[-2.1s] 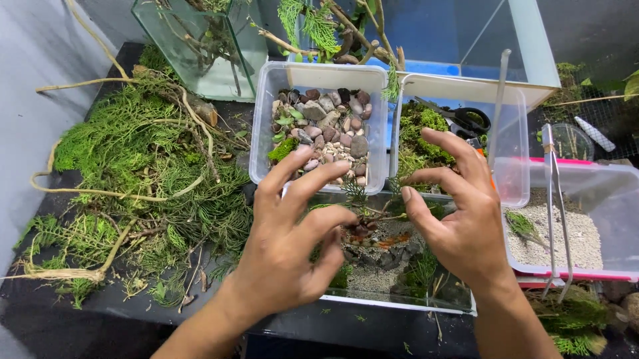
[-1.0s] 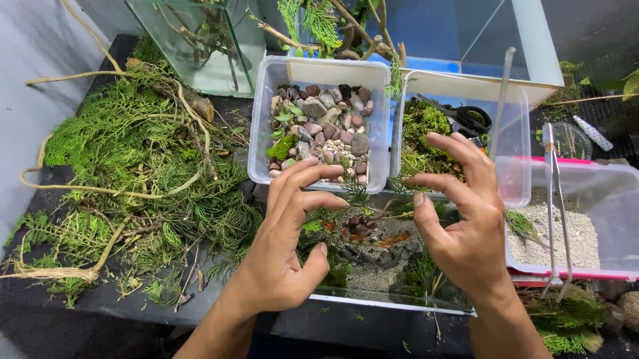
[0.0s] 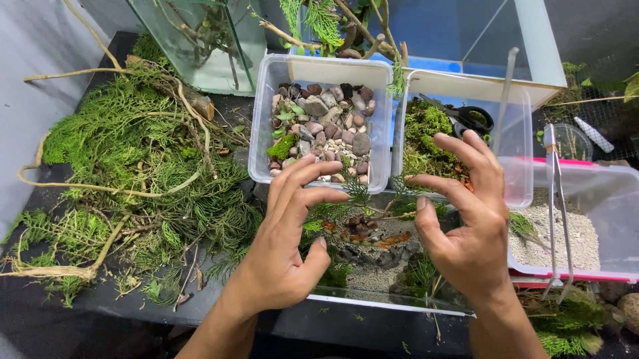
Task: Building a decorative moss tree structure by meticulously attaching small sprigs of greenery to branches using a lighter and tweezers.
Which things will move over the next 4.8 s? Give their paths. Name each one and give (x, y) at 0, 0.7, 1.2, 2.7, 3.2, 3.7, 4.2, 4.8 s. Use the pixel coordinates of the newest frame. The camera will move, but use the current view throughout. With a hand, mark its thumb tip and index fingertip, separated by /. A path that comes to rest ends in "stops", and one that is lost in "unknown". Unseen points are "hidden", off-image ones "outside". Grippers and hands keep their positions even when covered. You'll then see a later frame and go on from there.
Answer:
left hand: (319, 247)/(345, 199) (317, 245)/(346, 199) (317, 247)/(346, 197) (356, 256)/(349, 190) (359, 257)/(351, 190) (232, 230)/(232, 205) (238, 242)/(237, 215) (167, 226)/(171, 213)
right hand: (422, 200)/(411, 181) (423, 200)/(415, 179) (444, 198)/(452, 144) (435, 206)/(437, 159) (424, 198)/(436, 163) (513, 207)/(523, 181) (462, 237)/(466, 215) (448, 237)/(450, 217)

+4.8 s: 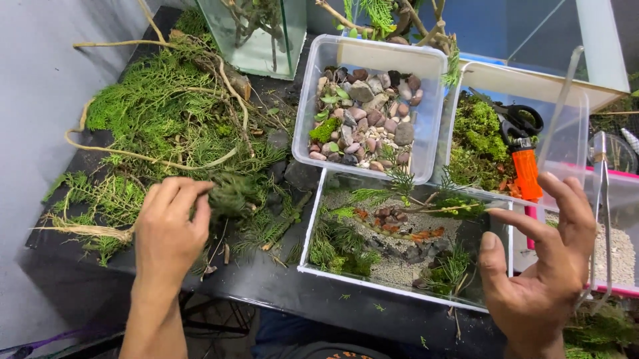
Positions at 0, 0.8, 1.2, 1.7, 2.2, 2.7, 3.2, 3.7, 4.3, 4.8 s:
bushy green conifer sprig: hidden hidden (274, 189) (253, 182) (322, 228) (354, 243) (348, 243) (355, 245) stops
left hand: (205, 197)/(210, 185) (278, 179)/(273, 183) (259, 193)/(261, 190) (266, 201)/(260, 198) (332, 240)/(324, 249) (348, 250)/(334, 250) (376, 267)/(359, 273) (357, 261)/(365, 207) (366, 255)/(369, 244) (349, 244)/(344, 238)
right hand: (493, 232)/(496, 213) (490, 233)/(497, 215) (494, 233)/(497, 215) (490, 234)/(494, 213) (381, 290)/(379, 261) (383, 274)/(385, 284) (380, 275)/(382, 282) (386, 272)/(388, 279) (385, 271)/(383, 275) (381, 269)/(379, 272)

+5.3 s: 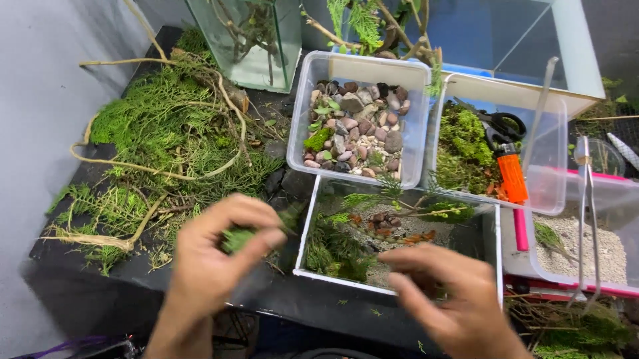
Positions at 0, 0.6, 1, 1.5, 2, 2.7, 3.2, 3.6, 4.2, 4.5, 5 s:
small green conifer sprig: hidden hidden hidden hidden hidden (259, 237) (355, 297) (369, 310) (379, 258) (383, 230) (375, 225)
left hand: (281, 236)/(278, 229) (283, 219)/(283, 208) (255, 201)/(258, 186) (273, 207)/(278, 192) (254, 252)/(258, 246) (243, 245)/(246, 241) (345, 300)/(347, 296) (365, 310)/(359, 315) (376, 264)/(379, 259) (374, 231)/(364, 238) (379, 238)/(375, 232)
right hand: (389, 281)/(380, 262) (437, 256)/(433, 242) (433, 257)/(429, 241) (434, 256)/(431, 241) (436, 258)/(433, 243) (436, 260)/(433, 242) (388, 320)/(378, 295) (399, 348)/(376, 325) (387, 264)/(385, 250) (396, 253)/(388, 230) (383, 252)/(386, 262)

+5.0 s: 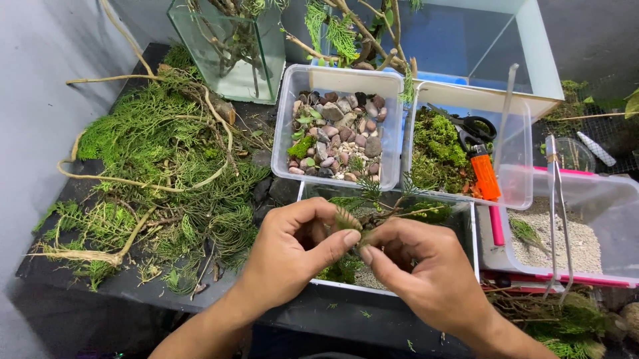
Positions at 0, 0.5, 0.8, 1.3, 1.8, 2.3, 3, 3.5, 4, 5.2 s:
translucent hot glue stick: (504, 120) (504, 120) (504, 120) (504, 120) (504, 120) (501, 117) (462, 226) (362, 262) (362, 282) (354, 289)
orange lighter: (483, 174) (483, 174) (483, 174) (483, 174) (483, 174) (483, 174) (483, 174) (483, 174) (483, 165) (440, 220)
small green conifer sprig: (352, 224) (355, 240) (357, 241) (361, 239) (361, 238) (339, 231) (337, 270) (362, 250) (362, 255) (356, 265)
left hand: (356, 237)/(353, 231) (359, 247)/(359, 241) (362, 250)/(360, 243) (363, 244)/(358, 240) (365, 243)/(358, 241) (348, 238)/(342, 238) (360, 274)/(368, 262) (372, 256)/(372, 252) (376, 263)/(376, 261) (371, 275)/(368, 271)
right hand: (361, 250)/(365, 260) (367, 257)/(372, 263) (370, 258)/(375, 264) (391, 260)/(383, 258) (384, 264)/(381, 248) (493, 109)/(511, 110) (455, 225)/(463, 216) (402, 255)/(399, 244) (475, 161)/(497, 155) (442, 231)/(435, 210)

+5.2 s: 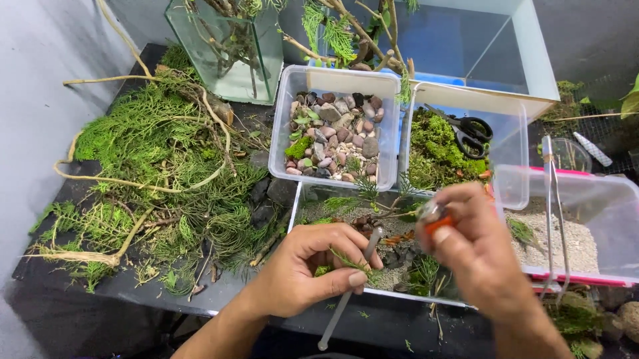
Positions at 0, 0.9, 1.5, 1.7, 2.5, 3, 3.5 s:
orange lighter: (436, 220) (410, 254) stops
left hand: (367, 276)/(364, 271) (375, 285)/(375, 283) (372, 284)/(374, 281) (373, 287)/(375, 281) (372, 282)/(372, 280) stops
right hand: (438, 232)/(432, 211) (411, 227)/(392, 257) (410, 226)/(395, 264) (408, 228)/(389, 253) (411, 226)/(395, 266) stops

